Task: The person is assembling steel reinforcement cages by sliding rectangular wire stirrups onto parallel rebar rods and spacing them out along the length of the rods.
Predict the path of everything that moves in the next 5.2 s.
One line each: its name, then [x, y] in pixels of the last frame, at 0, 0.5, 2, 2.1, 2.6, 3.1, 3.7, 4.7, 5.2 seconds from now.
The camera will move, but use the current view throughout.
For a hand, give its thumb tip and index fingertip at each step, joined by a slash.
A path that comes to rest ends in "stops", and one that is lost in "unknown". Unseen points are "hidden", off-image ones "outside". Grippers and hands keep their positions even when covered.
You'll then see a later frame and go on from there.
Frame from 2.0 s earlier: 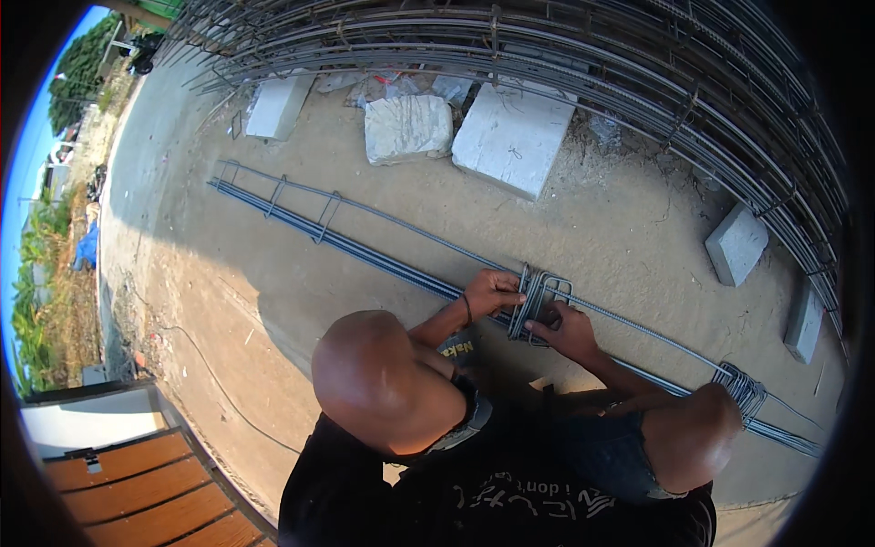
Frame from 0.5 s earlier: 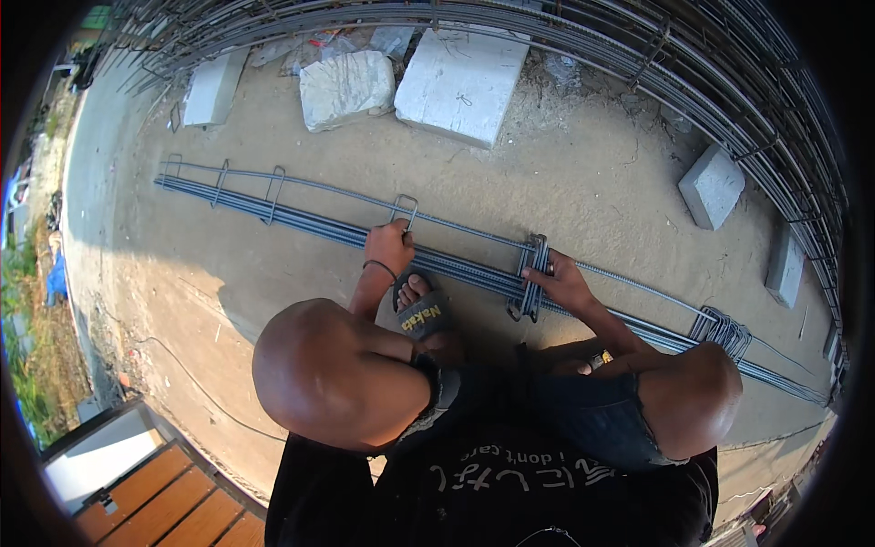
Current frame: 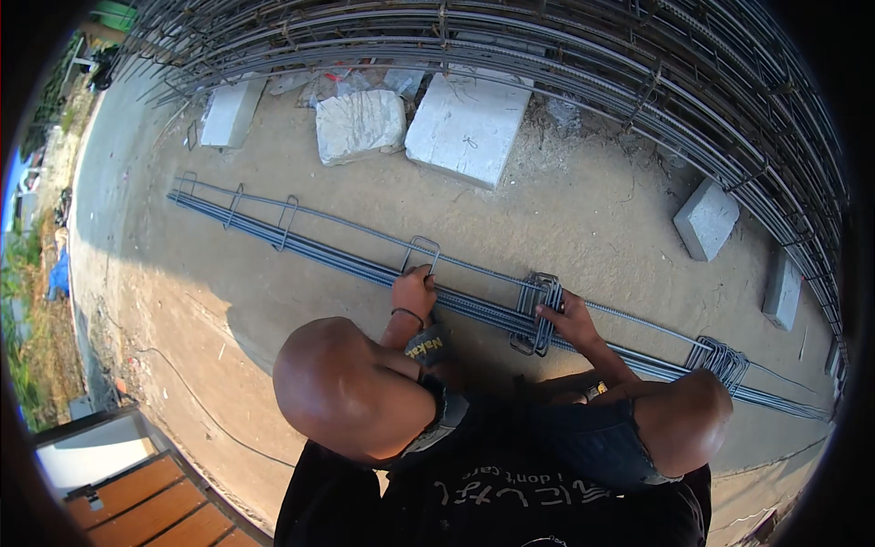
left hand: [430, 278]/[430, 271] [425, 272]/[425, 264] [553, 257]/[561, 249] [533, 267]/[541, 259] [514, 301]/[518, 277] [520, 357]/[513, 331] [554, 299]/[553, 277] [669, 312]/[667, 300] [654, 396]/[653, 379]
right hand: [539, 311]/[541, 307] [544, 308]/[545, 307] [647, 393]/[648, 391] [658, 383]/[663, 381] [733, 371]/[748, 375] [724, 376]/[727, 375] [722, 371]/[728, 371] [722, 374]/[731, 365] [736, 383]/[741, 379]

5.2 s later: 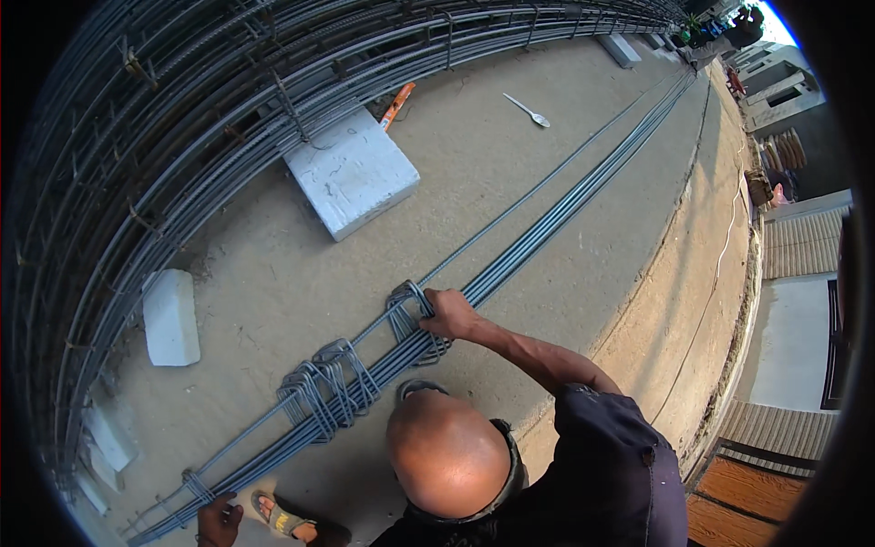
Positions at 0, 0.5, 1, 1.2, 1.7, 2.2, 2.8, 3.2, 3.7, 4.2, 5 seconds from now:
small bunch of steel stirrups: [200, 490] [200, 490] [201, 489] [203, 487] [199, 491] [248, 452] [264, 441] stops
left hand: [241, 514]/[235, 500] [259, 526]/[252, 514] [217, 483]/[206, 484] [211, 479]/[200, 481] [198, 478]/[200, 482] [238, 446]/[242, 447] [263, 438]/[259, 435] [246, 449]/[237, 444] [205, 482]/[201, 485] [202, 479]/[199, 479] [215, 481]/[206, 481]
right hand: [422, 324]/[430, 306] [437, 296]/[436, 260] [376, 404]/[352, 383] [329, 423]/[307, 404] [347, 423]/[330, 407] [358, 426]/[344, 408] [361, 427]/[347, 411] [361, 428]/[347, 414] [378, 423]/[363, 407] [387, 415]/[370, 398] [389, 401]/[373, 387]

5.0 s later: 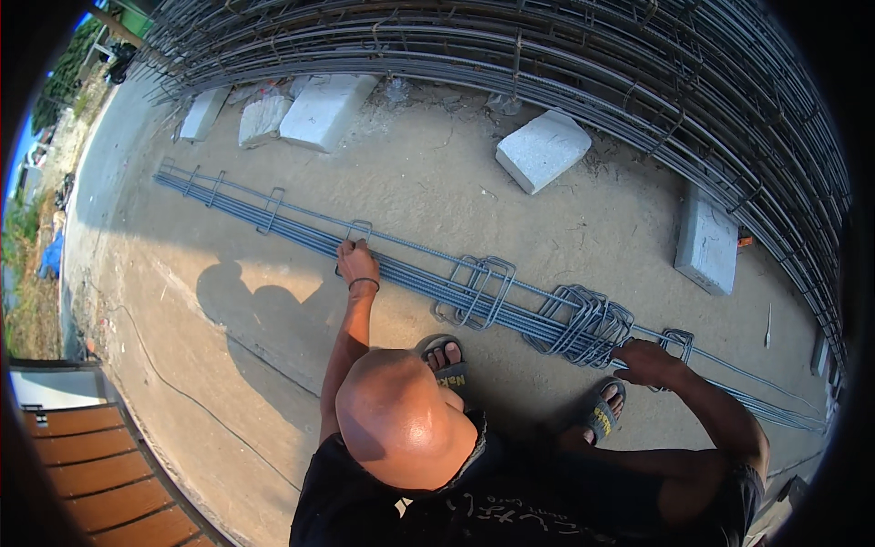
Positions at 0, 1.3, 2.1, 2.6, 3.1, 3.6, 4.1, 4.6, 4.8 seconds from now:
rectangular steel stirrup: [354, 248] [456, 289] stops
left hand: [372, 253]/[364, 242] [490, 286]/[482, 276] [549, 324]/[553, 301] [499, 401]/[509, 389] [565, 308]/[570, 297] [670, 272]/[673, 265] [657, 377]/[655, 374] [659, 380]/[654, 371] [654, 361]/[648, 354]
right hand: [620, 377]/[617, 359] [608, 358]/[605, 345] [681, 375]/[691, 378] [674, 363]/[673, 370] [671, 360]/[675, 366] [671, 362]/[675, 366] [670, 363]/[674, 368] [668, 355]/[672, 357] [670, 357]/[674, 359]

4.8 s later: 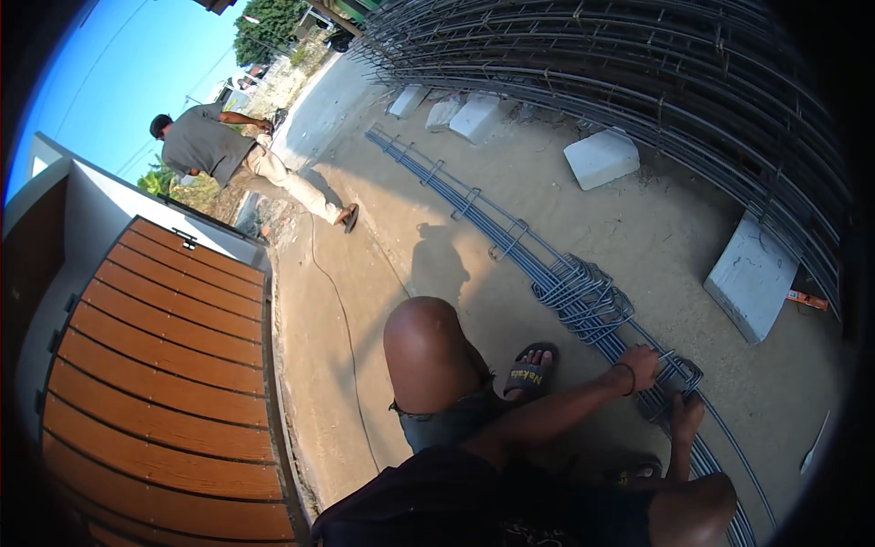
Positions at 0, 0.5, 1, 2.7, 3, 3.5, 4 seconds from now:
small bunch of steel stirrups: [670, 387] [677, 402] [746, 506] hidden hidden hidden hidden
rectangular steel stirrup: hidden [650, 362] [649, 356] [654, 380] [654, 380] [654, 380] hidden
small bunch of steel stirrups: hidden hidden hidden hidden [609, 319] [606, 323] [682, 427]
left hand: [650, 379]/[649, 370] [666, 356]/[655, 364] [666, 351]/[655, 364] [605, 312]/[598, 302] [602, 290]/[596, 294] [593, 290]/[575, 298] [590, 283]/[573, 293]
right hand: [678, 395]/[683, 403] [688, 403]/[679, 409] [754, 514]/[745, 519] [649, 395]/[655, 398] [610, 354]/[617, 336] [600, 335]/[603, 337] [682, 446]/[679, 448]

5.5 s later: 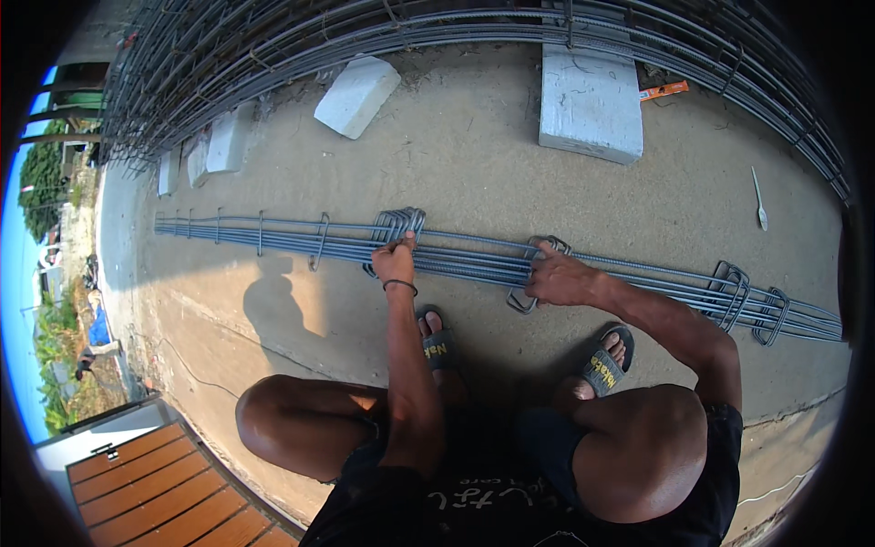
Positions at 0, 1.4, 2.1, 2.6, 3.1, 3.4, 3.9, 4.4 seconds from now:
large bunch of steel stirrups: [395, 239] [395, 247] [398, 240] [513, 247] [582, 258] [588, 267] [608, 274] [634, 283]
rectangular steel stirrup: [539, 273] [631, 294] [631, 294] [631, 294] [631, 294] [631, 294] hidden hidden
left hand: [410, 233]/[410, 240] [575, 239]/[564, 225] [416, 256]/[397, 249] [525, 266]/[504, 260] [589, 266]/[586, 273] [570, 265]/[557, 259] [388, 260]/[377, 253] [410, 246]/[403, 252]
right hand: [547, 301]/[543, 296] [652, 295]/[652, 272] [669, 289]/[676, 272] [684, 287]/[692, 289] [579, 251]/[591, 246] [584, 256]/[598, 246] [620, 279]/[635, 254] [644, 291]/[658, 272]

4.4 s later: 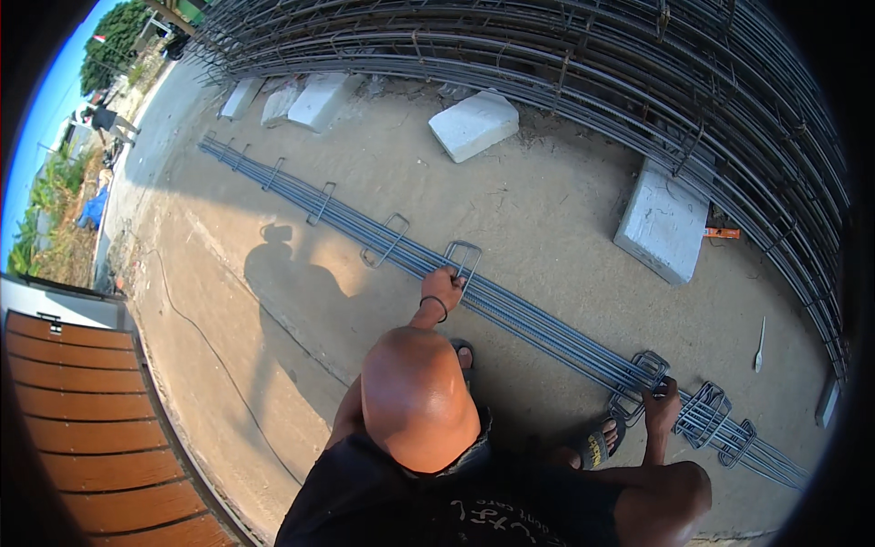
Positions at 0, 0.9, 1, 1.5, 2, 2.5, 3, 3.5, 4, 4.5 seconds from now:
rectangular steel stirrup: [459, 271] [522, 322] [522, 322] [522, 322] [523, 321] [578, 348] [584, 351] stops
rectangular steel stirrup: [451, 269] [491, 311] [487, 304] [500, 298] [500, 293] stops
thin black cable: [212, 353] [212, 353] [212, 353] [212, 353] [212, 353] [212, 353] [352, 268] [348, 267] [280, 309] [191, 334]
left hand: [465, 281]/[456, 283] [489, 307]/[485, 302] [490, 303]/[487, 298] [511, 305]/[504, 295] [512, 312]/[508, 303] [502, 306]/[500, 296] [404, 320]/[391, 313] [403, 322]/[400, 322] [295, 360]/[304, 365] [260, 342]/[254, 347]
right hand: [647, 392]/[664, 380] [622, 364]/[635, 349] [589, 362]/[598, 343] [546, 373]/[548, 352] [536, 359]/[530, 346] [574, 386]/[570, 373] [587, 389]/[587, 374] stops

